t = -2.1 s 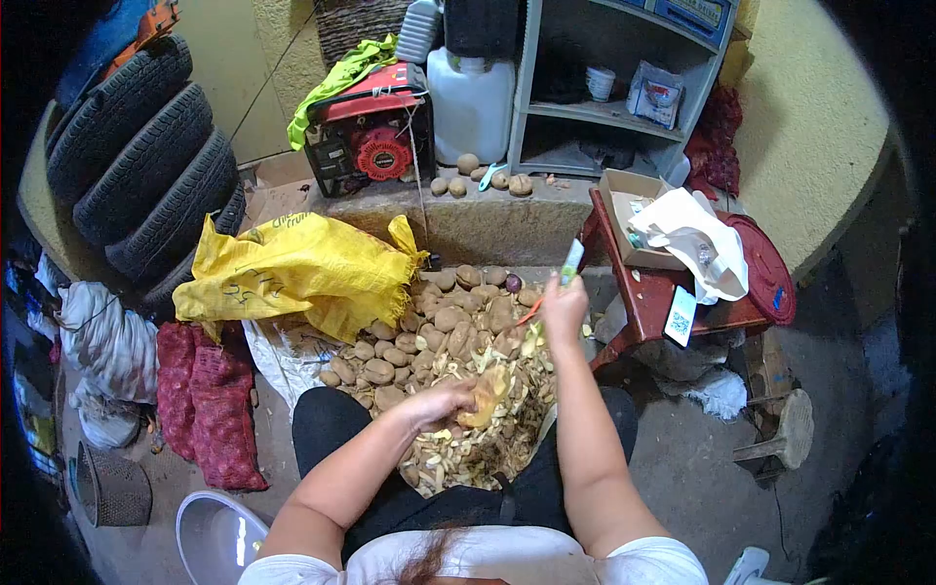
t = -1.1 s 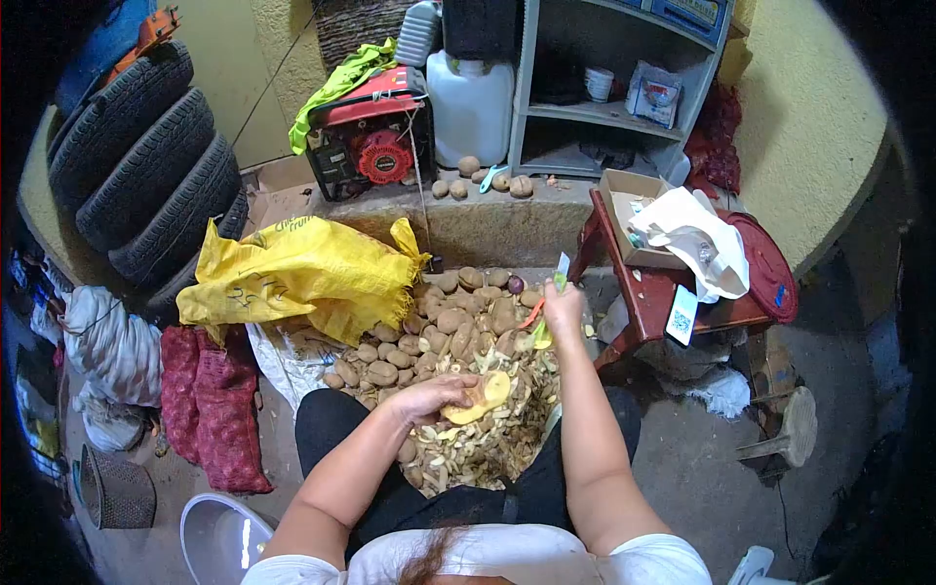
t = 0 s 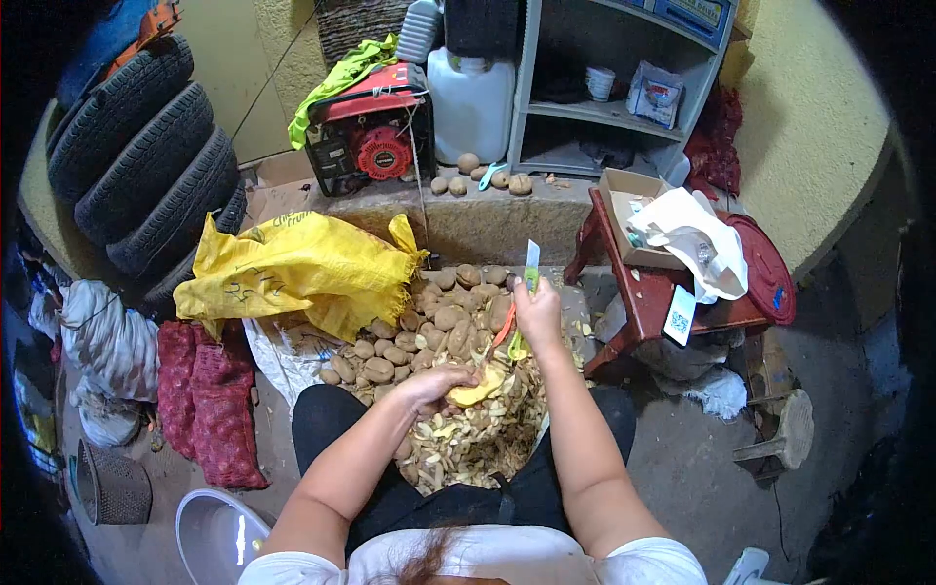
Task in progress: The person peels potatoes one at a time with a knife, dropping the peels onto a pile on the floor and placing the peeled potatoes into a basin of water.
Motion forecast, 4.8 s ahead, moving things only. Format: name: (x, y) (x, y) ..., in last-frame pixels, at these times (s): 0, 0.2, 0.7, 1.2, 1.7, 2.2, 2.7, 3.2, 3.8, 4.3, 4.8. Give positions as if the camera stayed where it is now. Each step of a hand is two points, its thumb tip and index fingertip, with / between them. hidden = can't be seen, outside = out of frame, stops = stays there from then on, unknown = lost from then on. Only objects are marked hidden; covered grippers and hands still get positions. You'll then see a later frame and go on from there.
long curved potato, partly peeled: (478, 385) (477, 389) (457, 351) (460, 355) (474, 373) (471, 386) (320, 378) (314, 302) (449, 341) (463, 356) (465, 368)
green-handled knife and orange peeler bunch: (525, 295) (560, 288) (521, 301) (507, 307) (520, 302) (551, 292) (552, 297) (530, 305) (508, 295) (493, 305) (503, 304)
left hand: (475, 379)/(477, 384) (470, 393)/(480, 389) (449, 343)/(464, 349) (460, 351)/(475, 354) (467, 360)/(481, 366) (466, 376)/(477, 377) (318, 362)/(325, 374) (310, 290)/(320, 287) (434, 322)/(458, 322) (450, 338)/(460, 339) (453, 348)/(467, 355)
right hand: (518, 281)/(524, 288) (559, 268)/(561, 280) (517, 287)/(520, 296) (501, 297)/(510, 302) (515, 286)/(520, 300) (550, 272)/(552, 283) (548, 280)/(552, 291) (522, 287)/(524, 297) (501, 283)/(507, 288) (483, 295)/(493, 299) (495, 294)/(504, 298)

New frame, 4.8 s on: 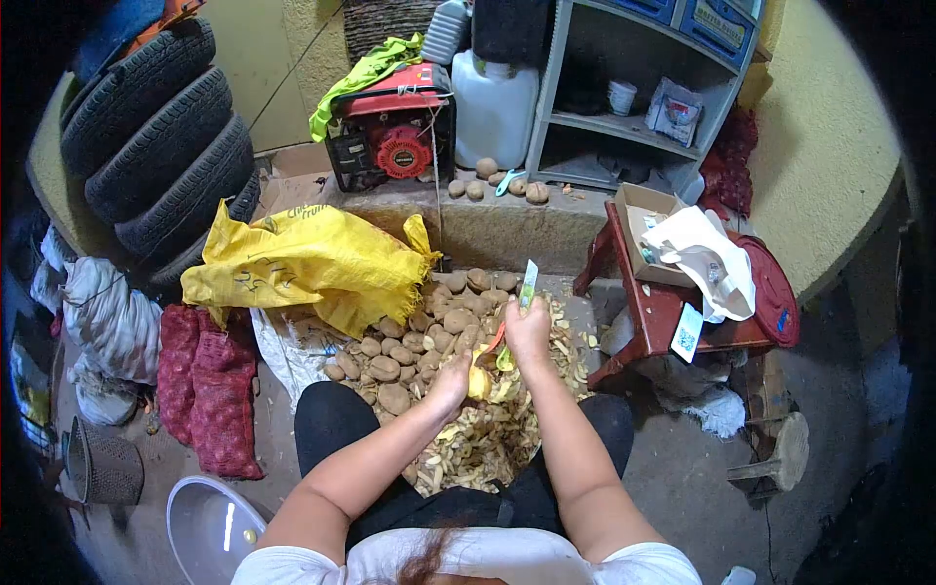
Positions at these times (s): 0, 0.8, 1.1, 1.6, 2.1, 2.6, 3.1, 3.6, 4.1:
long curved potato, partly peeled: (477, 373) (474, 369) (474, 370) (475, 370) (475, 373) (465, 358) (477, 358) (475, 361) (472, 367)
green-handled knife and orange peeler bunch: (519, 312) (545, 306) (539, 306) (536, 307) (538, 312) (547, 310) (516, 318) (519, 316) (528, 313)
right hand: (512, 301)/(520, 306) (543, 289)/(549, 299) (528, 298)/(533, 299) (533, 293)/(537, 299) (532, 300)/(544, 303) (544, 291)/(546, 300) (506, 313)/(516, 314) (507, 310)/(518, 311) (523, 304)/(531, 303)

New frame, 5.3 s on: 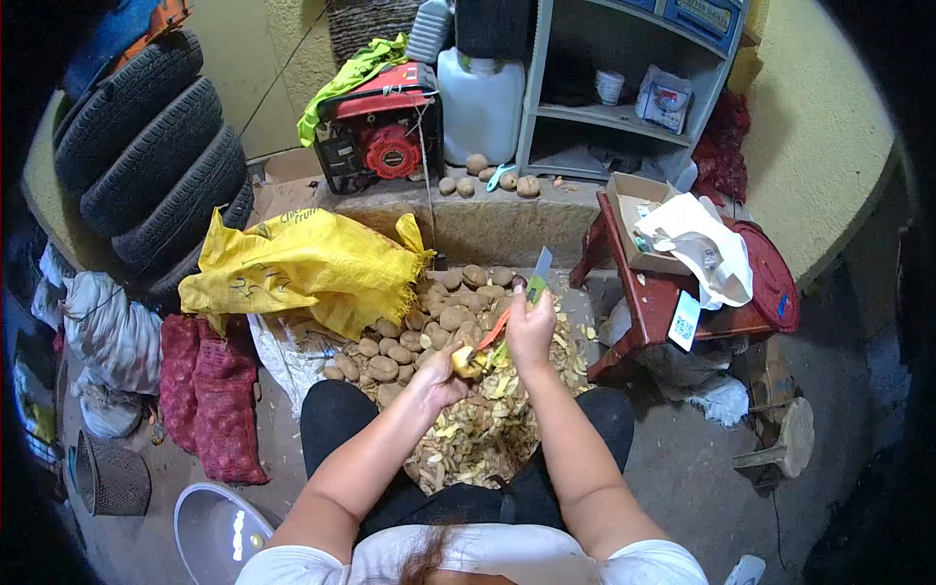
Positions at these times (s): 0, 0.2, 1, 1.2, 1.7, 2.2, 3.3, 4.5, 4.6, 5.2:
long curved potato, partly peeled: (467, 361) (464, 366) (467, 356) (473, 361) (471, 367) (469, 367) (478, 364) stops
green-handled knife and orange peeler bunch: (525, 303) (563, 293) (506, 305) (506, 307) (512, 306) (520, 308) (530, 300) (527, 300) (535, 300) (555, 296)
left hand: (460, 337)/(478, 346) (457, 343)/(472, 352) (447, 338)/(468, 340) (457, 339)/(476, 341) (458, 345)/(473, 344) (455, 343)/(467, 345) (461, 345)/(471, 348) (473, 357)/(469, 347) (473, 357)/(470, 347) (480, 364)/(469, 343)
right hand: (519, 289)/(526, 292) (560, 274)/(559, 284) (493, 296)/(501, 303) (495, 296)/(502, 302) (502, 295)/(509, 304) (512, 297)/(530, 294) (525, 287)/(537, 291) (522, 289)/(530, 298) (530, 287)/(537, 294) (551, 284)/(558, 294)

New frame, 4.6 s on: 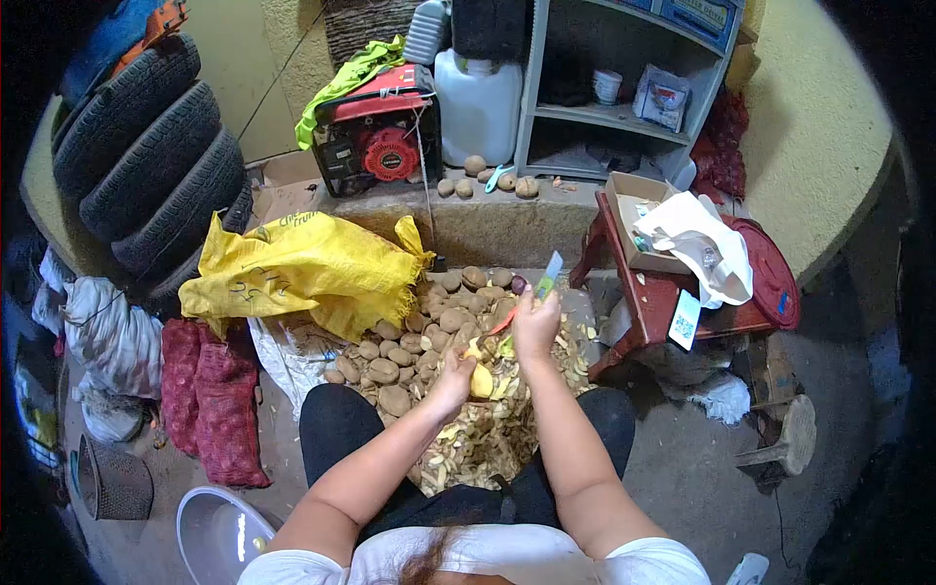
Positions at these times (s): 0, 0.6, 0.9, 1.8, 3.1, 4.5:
long curved potato, partly peeled: (478, 374) (477, 370) (470, 365) (464, 356) (471, 368) (471, 364)
green-handled knife and orange peeler bunch: (534, 301) (554, 297) (535, 297) (544, 298) (518, 303) (526, 305)
left hand: (473, 359)/(470, 349) (480, 366)/(469, 345) (459, 348)/(473, 346) (452, 341)/(471, 345) (459, 353)/(474, 356) (459, 349)/(478, 359)
right hand: (528, 288)/(536, 295) (550, 285)/(557, 295) (529, 284)/(536, 289) (538, 284)/(544, 288) (509, 293)/(522, 296) (516, 294)/(534, 288)

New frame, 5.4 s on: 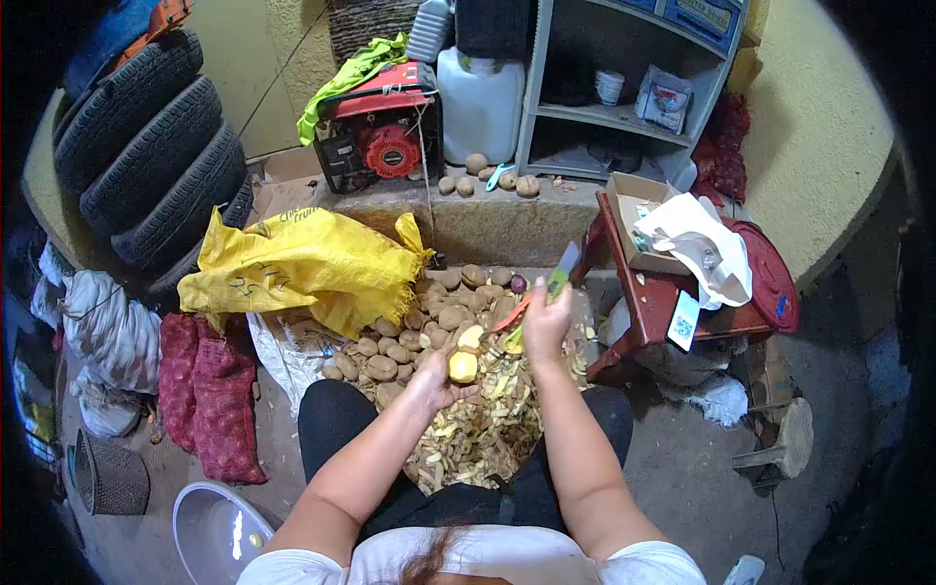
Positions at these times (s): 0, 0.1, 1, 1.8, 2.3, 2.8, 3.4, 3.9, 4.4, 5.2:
long curved potato, partly peeled: (465, 357) (467, 357) (445, 328) (447, 327) (445, 327) (445, 327) (441, 322) (448, 330) stops
green-handled knife and orange peeler bunch: (544, 295) (533, 297) (488, 345) (480, 345) (481, 342) (474, 346) (476, 354) (469, 353) (470, 352) (477, 346)
left hand: (455, 345)/(473, 351) (457, 344)/(475, 350) (451, 343)/(451, 314) (461, 349)/(455, 314) (457, 345)/(454, 318) stops
right hand: (542, 277)/(549, 283) (527, 284)/(537, 288) (484, 344)/(492, 342) (474, 346)/(482, 344) (475, 342)/(484, 339) (468, 346)/(477, 345) (471, 352)/(479, 351) (467, 357)/(472, 352) (464, 355)/(470, 350) (470, 344)/(481, 345)

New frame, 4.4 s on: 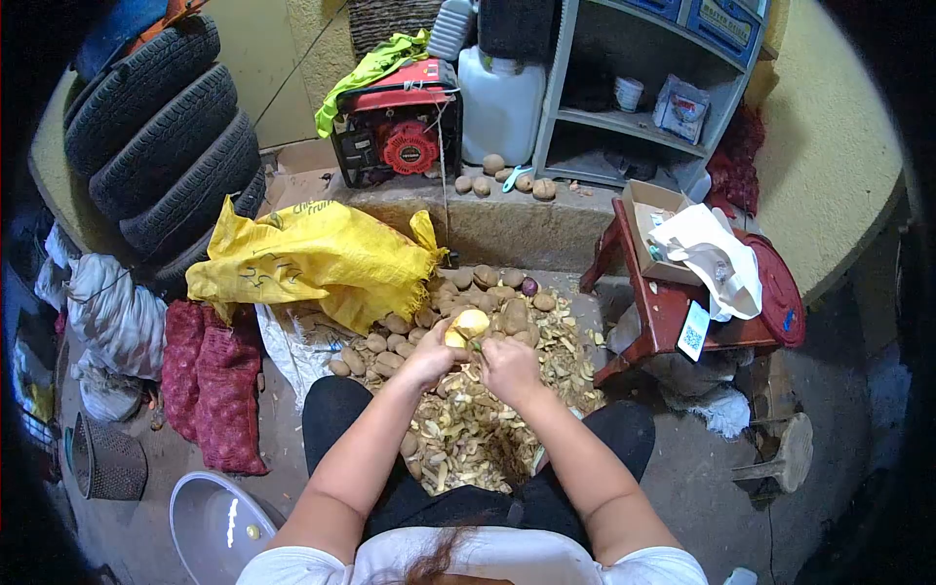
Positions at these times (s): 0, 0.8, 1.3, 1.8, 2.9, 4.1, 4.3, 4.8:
right hand: (480, 357)/(487, 352) (487, 346)/(497, 347) (491, 341)/(500, 342) (485, 345)/(494, 345) (476, 350)/(481, 352) (474, 357)/(474, 358) (476, 357)/(479, 356) (480, 363)/(489, 362)

